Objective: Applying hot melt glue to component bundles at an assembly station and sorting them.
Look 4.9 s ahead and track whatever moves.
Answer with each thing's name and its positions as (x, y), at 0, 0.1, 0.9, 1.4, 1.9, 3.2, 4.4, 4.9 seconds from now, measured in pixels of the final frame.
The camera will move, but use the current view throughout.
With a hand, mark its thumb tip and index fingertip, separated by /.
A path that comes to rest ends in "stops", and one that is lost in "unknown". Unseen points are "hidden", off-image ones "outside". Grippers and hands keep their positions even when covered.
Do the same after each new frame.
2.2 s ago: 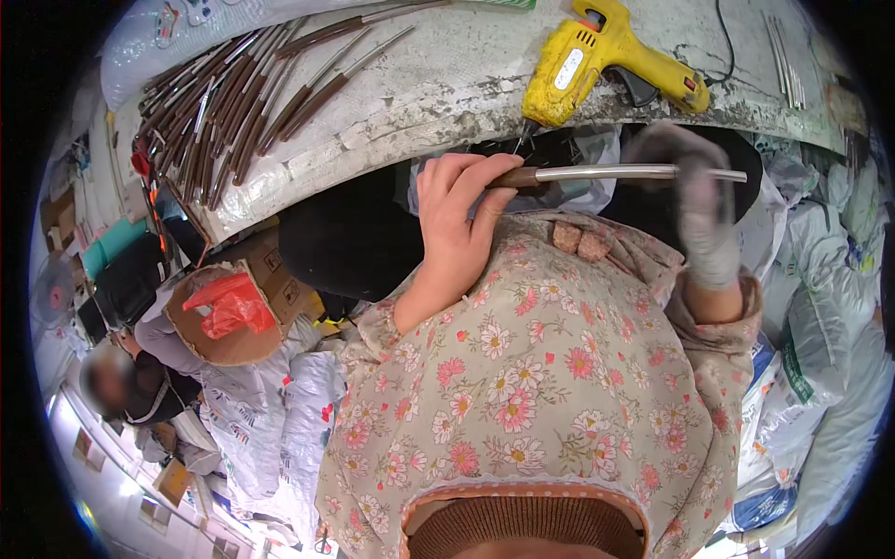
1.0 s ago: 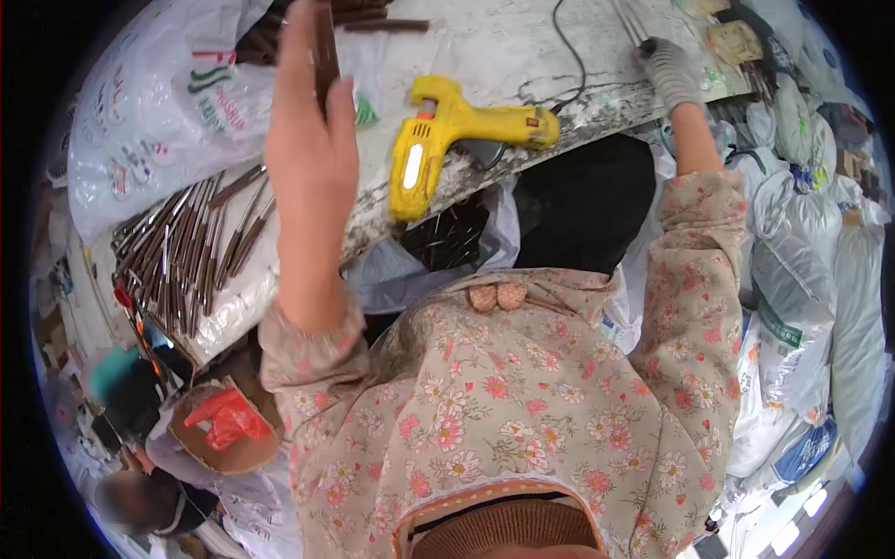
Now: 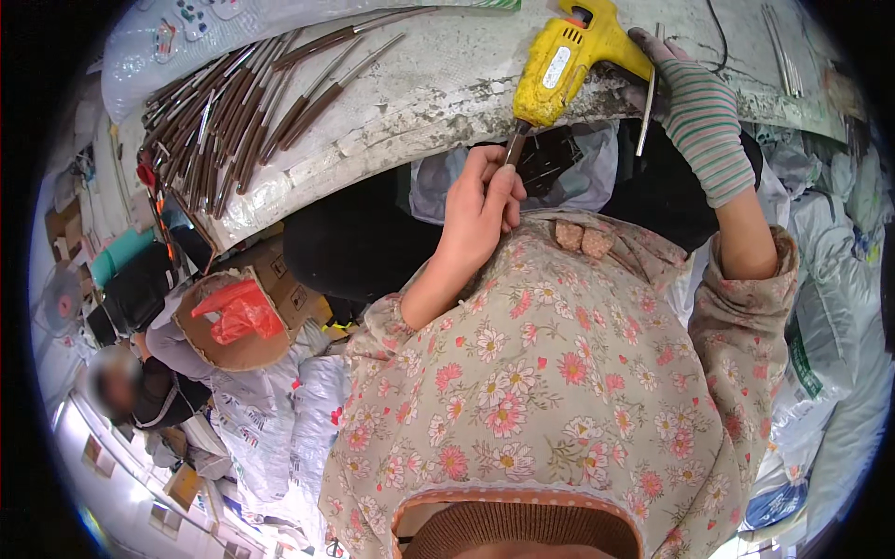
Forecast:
brown tubular handle: (510, 159) (511, 159) (502, 183) (535, 194) hidden hidden hidden hidden
silver telescopic rod: (650, 92) (652, 93) (635, 184) (607, 193) hidden hidden hidden hidden
brown tubular handle: hidden hidden hidden hidden hidden (504, 163) (501, 180) (540, 189)
silver telescopic rod: hidden hidden hidden hidden hidden (650, 87) (633, 176) (603, 188)
left hand: (509, 170)/(512, 163) (507, 173)/(512, 164) (507, 194)/(508, 171) (544, 210)/(550, 181) outside (504, 173)/(503, 164) (504, 192)/(503, 169) (535, 205)/(535, 175)
right hand: (640, 91)/(638, 34) (645, 88)/(640, 34) (620, 143)/(559, 165) (584, 184)/(583, 190) (673, 136)/(665, 170) (627, 93)/(642, 34) (624, 140)/(571, 161) (574, 179)/(574, 201)

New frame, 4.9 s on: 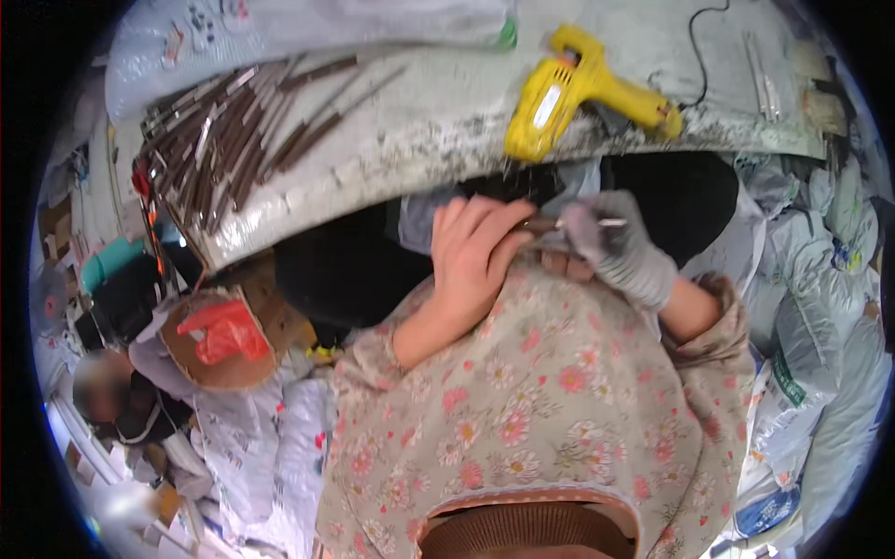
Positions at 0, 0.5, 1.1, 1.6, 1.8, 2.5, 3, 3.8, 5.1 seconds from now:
brown tubular handle: hidden hidden (479, 77) (425, 130) (453, 192) (497, 198) (495, 209) (531, 228) hidden
silver telescopic rod: hidden hidden hidden (757, 102) (663, 136) (639, 129) (631, 209) (590, 225) hidden
left hand: (523, 238)/(525, 211) outside (482, 83)/(499, 66) (422, 156)/(428, 125) (454, 204)/(450, 181) (493, 214)/(496, 196) (498, 221)/(501, 197) (526, 244)/(531, 214) (445, 205)/(443, 174)
right hand: (561, 216)/(560, 235) (621, 205)/(613, 217) (752, 92)/(762, 90) (734, 87)/(728, 75) (628, 110)/(640, 75) (620, 126)/(628, 71) (650, 173)/(567, 185) (564, 217)/(560, 217) (743, 87)/(740, 83)

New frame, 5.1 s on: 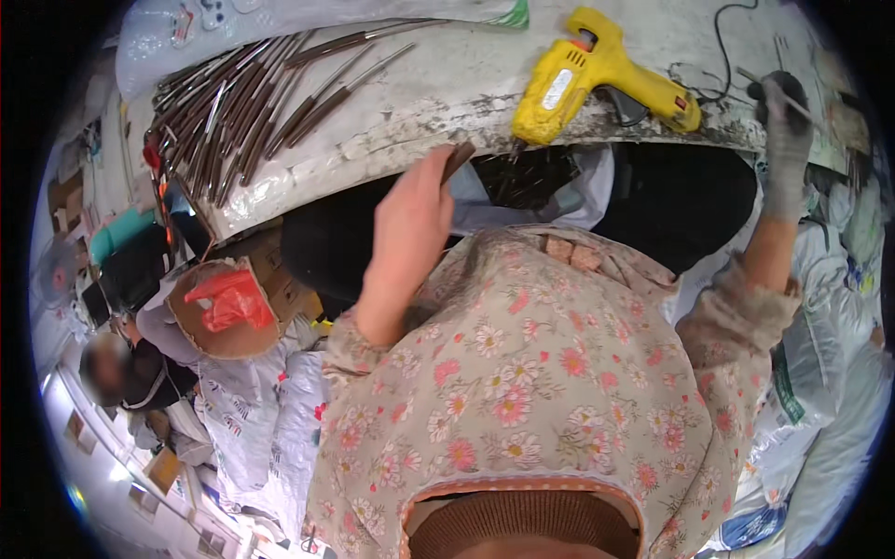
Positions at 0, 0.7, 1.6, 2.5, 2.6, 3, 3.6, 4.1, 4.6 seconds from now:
brown tubular handle: (453, 165) (506, 173) (493, 199) hidden hidden hidden hidden hidden hidden
silver telescopic rod: (780, 96) (650, 114) (620, 209) hidden hidden hidden hidden hidden hidden
brown tubular handle: hidden hidden hidden hidden hidden outside (449, 158) (447, 179) (480, 187)
silver telescopic rod: hidden hidden hidden hidden hidden hidden (760, 61) (760, 51) (661, 115)
left hand: (446, 187)/(444, 156) (501, 182)/(507, 172) (499, 209)/(505, 189) (507, 128)/(528, 103) outside outside (434, 181)/(445, 142) (454, 189)/(449, 168) (483, 195)/(486, 182)
right hand: (762, 83)/(759, 79) (633, 115)/(644, 61) (623, 171)/(556, 183) (589, 210)/(575, 226) (647, 195)/(622, 212) (777, 90)/(785, 92) (769, 95)/(782, 93) (785, 67)/(782, 62) (649, 101)/(659, 63)

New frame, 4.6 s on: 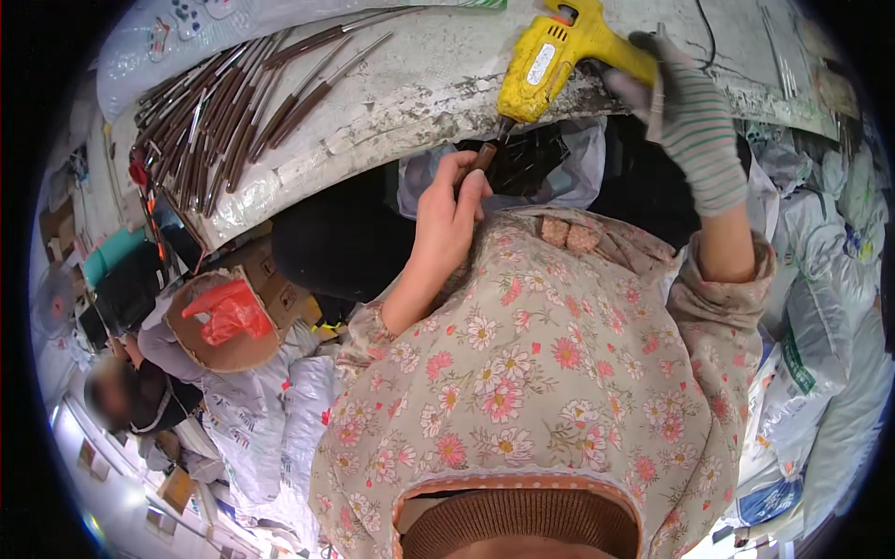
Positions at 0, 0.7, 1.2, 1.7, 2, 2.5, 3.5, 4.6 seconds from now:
brown tubular handle: (477, 166) (498, 159) (491, 170) (476, 171) (524, 194) hidden hidden hidden
silver telescopic rod: (657, 87) (646, 83) (623, 161) (609, 157) (586, 194) hidden hidden hidden
brown tubular handle: hidden hidden hidden hidden hidden hidden (406, 120) (503, 149)
silver telescopic rod: hidden hidden hidden hidden hidden hidden (747, 31) (648, 82)
left hand: (480, 174)/(482, 162) (494, 168)/(499, 157) (495, 179)/(502, 157) (488, 184)/(486, 157) (522, 209)/(524, 177) outside (427, 115)/(412, 100) (498, 160)/(501, 154)
right hand: (644, 72)/(652, 36) (623, 87)/(628, 30) (647, 123)/(572, 126) (652, 151)/(626, 128) (565, 182)/(559, 186) (762, 87)/(761, 83) (745, 64)/(759, 61) (626, 92)/(639, 36)

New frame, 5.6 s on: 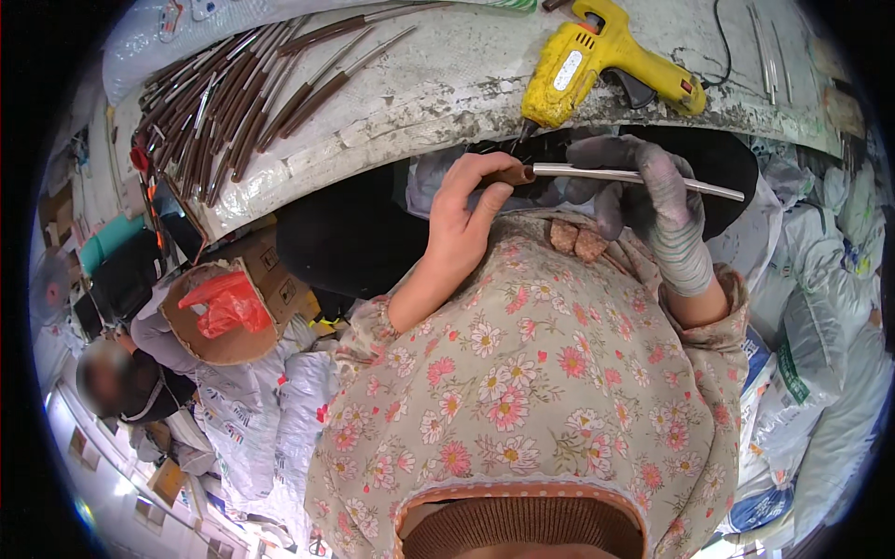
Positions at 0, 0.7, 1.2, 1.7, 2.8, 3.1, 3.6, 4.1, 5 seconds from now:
brown tubular handle: (506, 175) (530, 190) hidden hidden hidden hidden hidden hidden hidden
silver telescopic rod: (639, 177) (584, 187) hidden hidden hidden hidden hidden hidden hidden
brown tubular handle: (559, 1) (559, 1) outside (438, 90) (517, 154) (509, 166) (504, 173) (499, 171) hidden
silver telescopic rod: hidden hidden hidden (748, 41) (658, 103) (660, 103) (637, 174) (635, 165) hidden
left hand: (509, 188)/(512, 166) (529, 200)/(531, 173) (541, 1)/outside (457, 98)/(457, 87) (513, 162)/(517, 157) (504, 177)/(508, 165) (514, 184)/(513, 163) (511, 185)/(508, 161) outside
right hand: (660, 145)/(580, 151) (565, 185)/(564, 190) (755, 65)/(764, 68) (745, 68)/(762, 69) (639, 96)/(652, 42) (637, 95)/(651, 39) (632, 135)/(568, 153) (620, 143)/(577, 145) (725, 71)/(736, 74)

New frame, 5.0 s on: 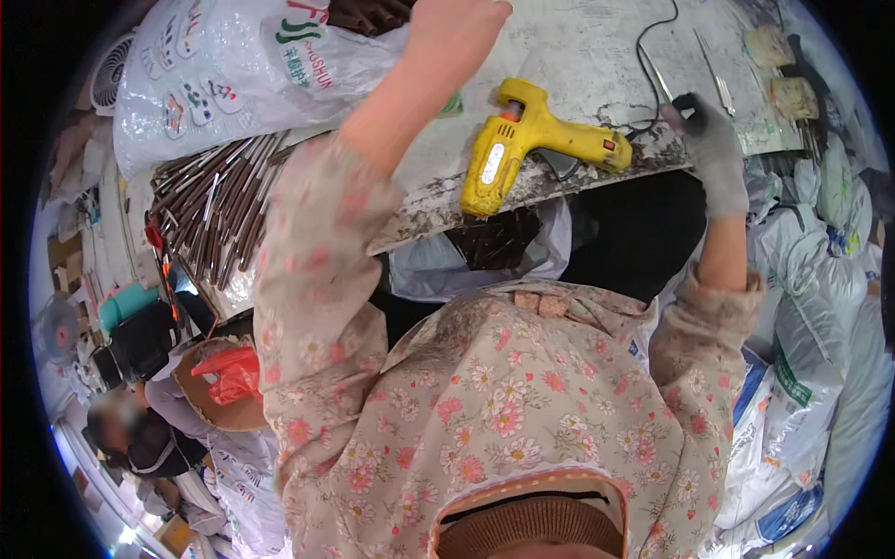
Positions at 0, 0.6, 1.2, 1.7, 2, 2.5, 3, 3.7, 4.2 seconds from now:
brown tubular handle: hidden (419, 239) (470, 236) (466, 247) (461, 250) (453, 254) (461, 259) hidden hidden
silver telescopic rod: (663, 87) (671, 144) (597, 158) (586, 168) (571, 242) (559, 235) (510, 253) hidden hidden
brown tubular handle: hidden hidden hidden hidden hidden hidden hidden (440, 104) (415, 248)
left hand: (483, 26)/(494, 15) (431, 244)/(426, 217) (469, 245)/(481, 238) (464, 258)/(474, 243) (464, 260)/(471, 239) (462, 266)/(463, 241) (474, 279)/(478, 248) (464, 92)/(464, 69) (418, 259)/(414, 232)
right hand: (658, 113)/(671, 111) (637, 135)/(629, 119) (575, 163)/(583, 108) (565, 172)/(575, 113) (572, 219)/(518, 224) (584, 214)/(563, 226) (533, 255)/(542, 274) (715, 92)/(729, 94) (696, 98)/(704, 95)

